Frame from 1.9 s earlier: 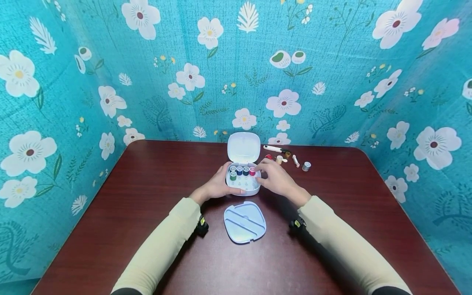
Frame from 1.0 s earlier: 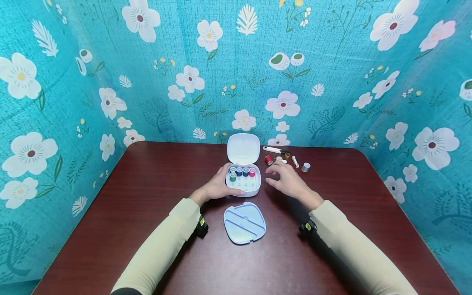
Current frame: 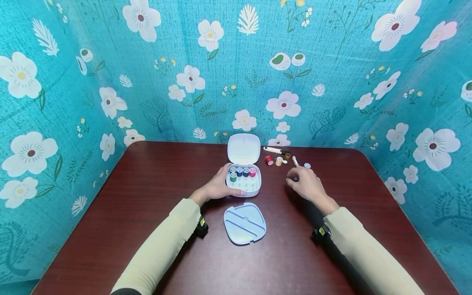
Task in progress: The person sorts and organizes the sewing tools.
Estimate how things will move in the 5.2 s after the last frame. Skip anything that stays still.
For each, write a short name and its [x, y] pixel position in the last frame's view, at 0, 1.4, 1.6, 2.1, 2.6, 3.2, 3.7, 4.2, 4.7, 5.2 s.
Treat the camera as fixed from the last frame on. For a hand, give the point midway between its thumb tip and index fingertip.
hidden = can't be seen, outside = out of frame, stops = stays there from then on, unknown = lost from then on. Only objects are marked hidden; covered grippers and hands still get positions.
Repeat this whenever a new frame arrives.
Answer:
gray thread spool: [308, 166] [307, 167] [307, 168] [304, 169] [304, 169] [297, 170] [292, 170] [287, 169] [282, 168] [275, 168]
right hand: [291, 178] [312, 166] [311, 165] [308, 167] [308, 167] [302, 167] [297, 167] [292, 166] [287, 165] [280, 165]

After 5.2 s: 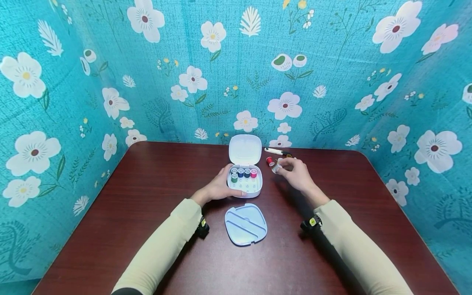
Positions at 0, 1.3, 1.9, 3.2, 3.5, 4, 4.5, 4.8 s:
gray thread spool: [277, 169] [264, 171] [256, 171] [243, 176] stops
right hand: [282, 166] [267, 170] [259, 170] [246, 174] [245, 175] stops

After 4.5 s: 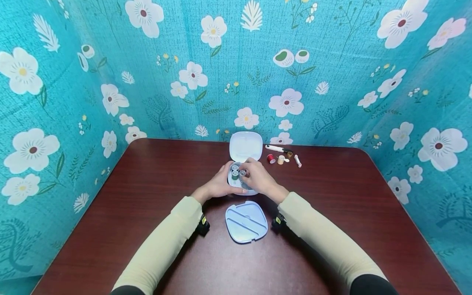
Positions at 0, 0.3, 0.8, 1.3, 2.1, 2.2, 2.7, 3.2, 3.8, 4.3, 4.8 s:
right hand: [243, 174] [243, 175] [246, 175] [251, 176] [264, 176] [264, 176] [270, 177] [278, 175] [285, 170] [289, 163] [288, 159]

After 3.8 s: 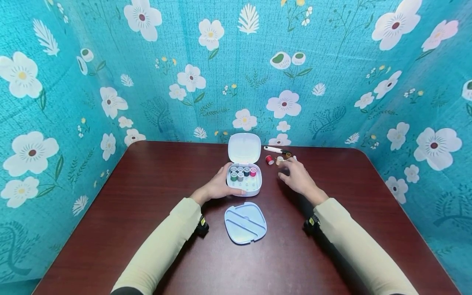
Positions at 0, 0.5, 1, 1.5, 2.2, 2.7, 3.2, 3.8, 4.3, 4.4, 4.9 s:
cream thread spool: [280, 161] [280, 161] [280, 161] [280, 160] [279, 161] [279, 162] [278, 164] [275, 165] [271, 166] [271, 166] [268, 168]
right hand: [283, 171] [287, 163] [286, 160] [284, 157] [284, 159] [284, 161] [283, 162] [280, 163] [276, 164] stops

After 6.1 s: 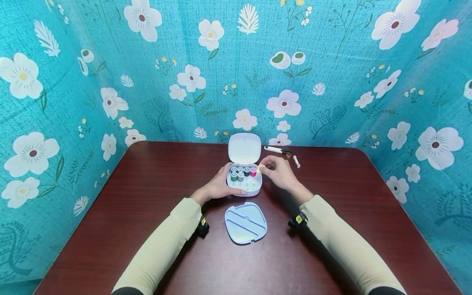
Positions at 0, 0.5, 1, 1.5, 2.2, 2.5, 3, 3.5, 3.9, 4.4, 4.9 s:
cream thread spool: [261, 169] [256, 170] [251, 173] [249, 175] stops
right hand: [264, 166] [260, 167] [256, 171] [253, 175] [250, 176] [250, 176] [250, 177] [251, 174] [255, 175] [261, 176] [266, 176]

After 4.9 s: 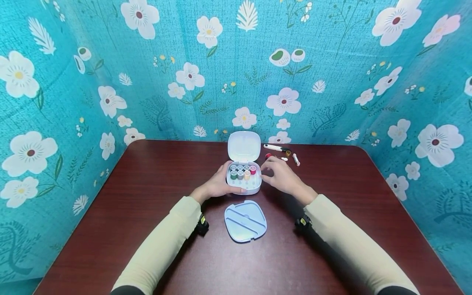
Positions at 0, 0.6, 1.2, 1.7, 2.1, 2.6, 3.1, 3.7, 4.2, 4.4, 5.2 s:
right hand: [265, 174] [271, 171] [276, 162] [277, 155] [276, 153] [275, 154] [272, 155] [271, 159] [270, 160] [270, 160] [268, 163]

